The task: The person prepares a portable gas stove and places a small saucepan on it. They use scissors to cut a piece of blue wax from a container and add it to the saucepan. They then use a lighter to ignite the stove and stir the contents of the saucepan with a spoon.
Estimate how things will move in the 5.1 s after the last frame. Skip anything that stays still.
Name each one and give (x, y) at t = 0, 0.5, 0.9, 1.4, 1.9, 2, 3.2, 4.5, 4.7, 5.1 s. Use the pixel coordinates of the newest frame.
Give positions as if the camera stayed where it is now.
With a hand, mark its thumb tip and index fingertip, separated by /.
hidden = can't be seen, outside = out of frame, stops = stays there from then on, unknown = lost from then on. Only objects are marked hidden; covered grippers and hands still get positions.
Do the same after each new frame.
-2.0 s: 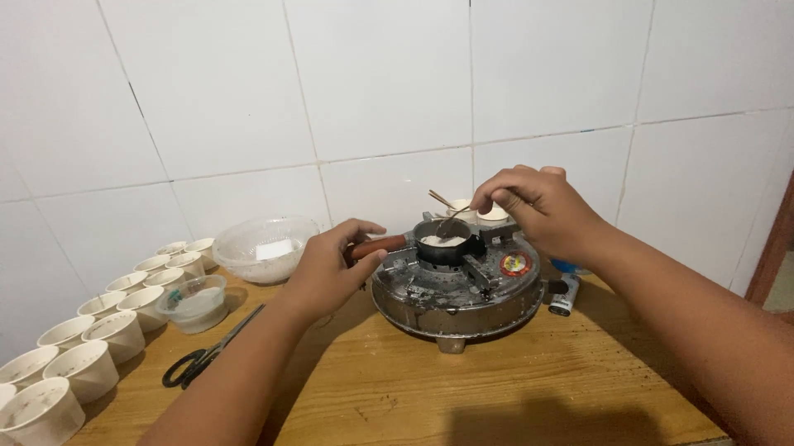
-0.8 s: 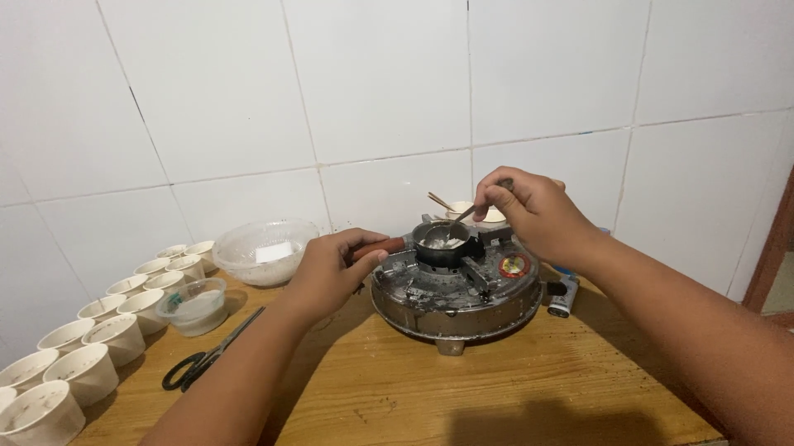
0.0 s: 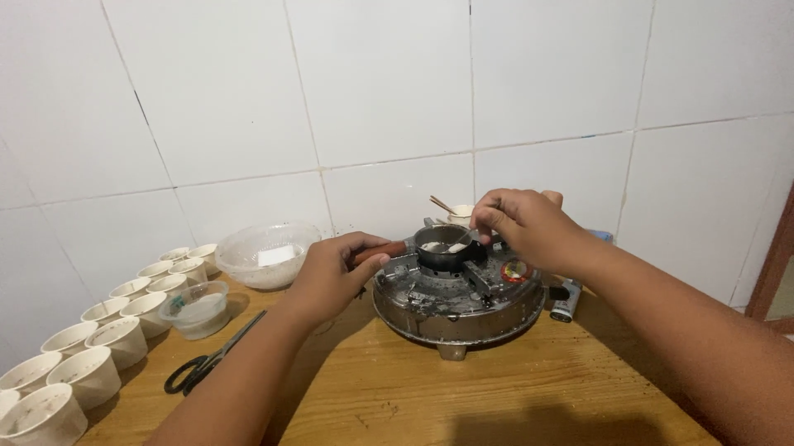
right hand: (475, 205)/(471, 227) (489, 186)/(483, 217) (489, 187)/(483, 218) (498, 183)/(489, 214) (485, 194)/(476, 222) (488, 193)/(479, 224) (481, 197)/(471, 226) (482, 199)/(475, 220) (483, 201)/(477, 227) (487, 191)/(479, 224)

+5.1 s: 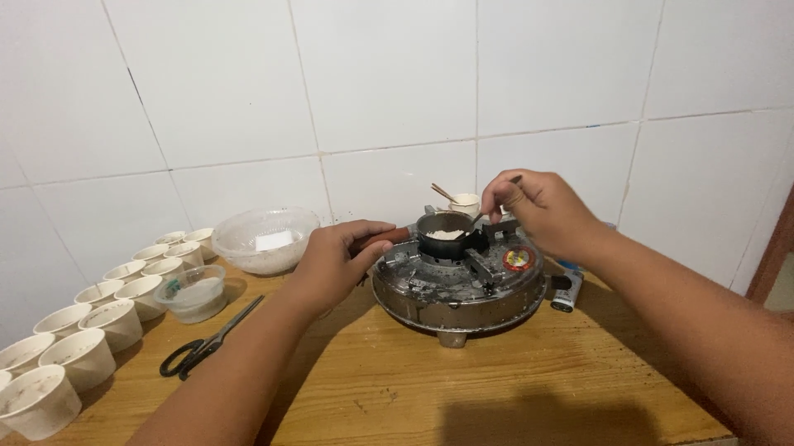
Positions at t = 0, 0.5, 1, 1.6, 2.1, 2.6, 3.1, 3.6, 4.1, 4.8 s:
small black saucepan with wooden handle: (443, 235) (448, 233) (448, 234) (449, 231) (450, 229) (450, 220) (446, 208) (409, 199) (331, 240) (336, 263)
small metal spoon: (475, 221) (465, 206) (473, 221) (463, 218) (481, 214) (479, 196) (471, 193) (451, 195) (414, 210) (362, 231)
left hand: (391, 247)/(395, 232) (390, 245)/(394, 229) (391, 248)/(395, 231) (392, 247)/(397, 230) (396, 244)/(398, 234) (391, 228)/(386, 227) (389, 224)/(383, 219) (356, 208)/(340, 211) (290, 250)/(273, 259) (299, 287)/(280, 299)
right hand: (492, 179)/(483, 213) (497, 172)/(481, 195) (492, 193)/(483, 216) (490, 197)/(477, 209) (496, 192)/(482, 209) (512, 173)/(491, 184) (506, 174)/(486, 187) (527, 153)/(510, 151) (529, 291)/(594, 276) (534, 276)/(584, 262)

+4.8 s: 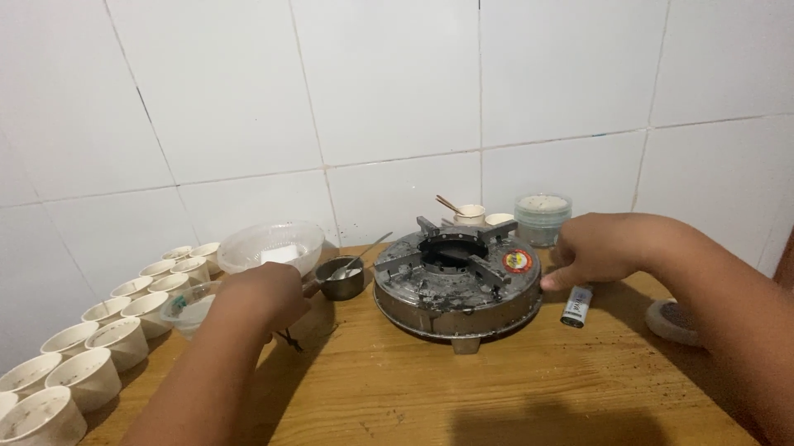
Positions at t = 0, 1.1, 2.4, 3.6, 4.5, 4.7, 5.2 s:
black-handled scissors: (217, 360) (217, 360) (220, 357) (427, 178) (495, 223) (498, 291) (483, 302)
left hand: (304, 303)/(284, 315) (422, 273)/(402, 295) (231, 380)/(196, 367) (444, 161)/(431, 206) (389, 242)/(361, 280) (371, 260)/(361, 295) (363, 303)/(420, 271)
right hand: (543, 289)/(593, 275) (549, 224)/(604, 236) (585, 246)/(600, 258) (479, 214)/(432, 205) (523, 267)/(501, 245) (511, 305)/(498, 299) (501, 304)/(492, 319)

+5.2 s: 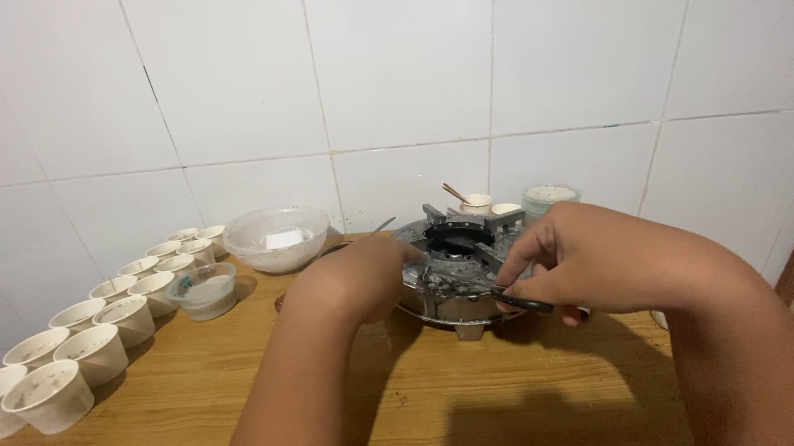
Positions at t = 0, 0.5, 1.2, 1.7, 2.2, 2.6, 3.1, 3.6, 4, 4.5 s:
black-handled scissors: (494, 294) (493, 292) (492, 259) (483, 172) (449, 177) (423, 179) (404, 180) (499, 221) (501, 224) (507, 210)
short wick with round metal tab: hidden hidden hidden (436, 131) (396, 149) (369, 145) (341, 139) (544, 138) (560, 138) (568, 147)
left hand: (369, 291)/(428, 261) (357, 291)/(434, 262) (383, 248)/(392, 258) (526, 165)/(528, 217) (485, 139)/(526, 192) (452, 146)/(463, 196) (441, 172)/(456, 195) (481, 241)/(518, 275) (486, 240)/(517, 272) (493, 233)/(474, 273)
right hand: (511, 295)/(500, 311) (503, 298)/(497, 321) (515, 277)/(504, 281) (541, 230)/(538, 230) (515, 227)/(497, 231) (458, 219)/(429, 253) (492, 336)/(451, 222) (554, 159)/(521, 178) (562, 148)/(554, 192) (562, 165)/(550, 197)

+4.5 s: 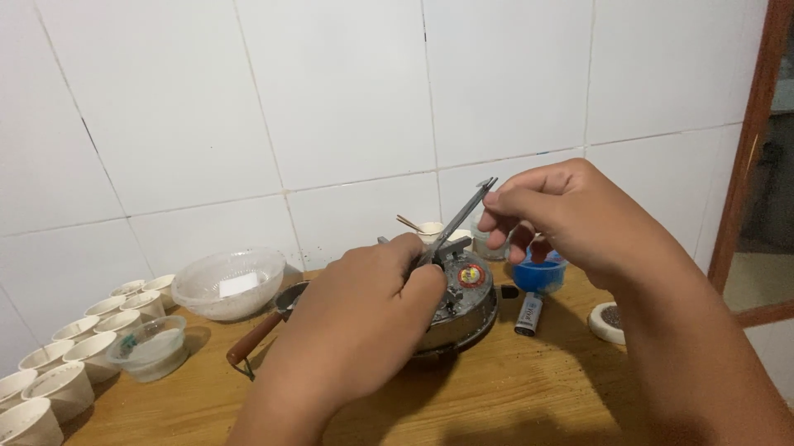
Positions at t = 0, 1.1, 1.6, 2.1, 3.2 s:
black-handled scissors: (435, 247) (452, 213) (458, 221) (454, 228) (448, 209)
short wick with round metal tab: (485, 186) (520, 155) (503, 171) (496, 186) (502, 168)
left hand: (424, 270)/(412, 308) (405, 260)/(429, 226) (424, 266)/(444, 231) (465, 252)/(440, 261) (432, 244)/(399, 239)
right hand: (486, 200)/(480, 228) (522, 172)/(505, 200) (501, 181)/(494, 210) (506, 202)/(495, 234) (508, 182)/(496, 215)

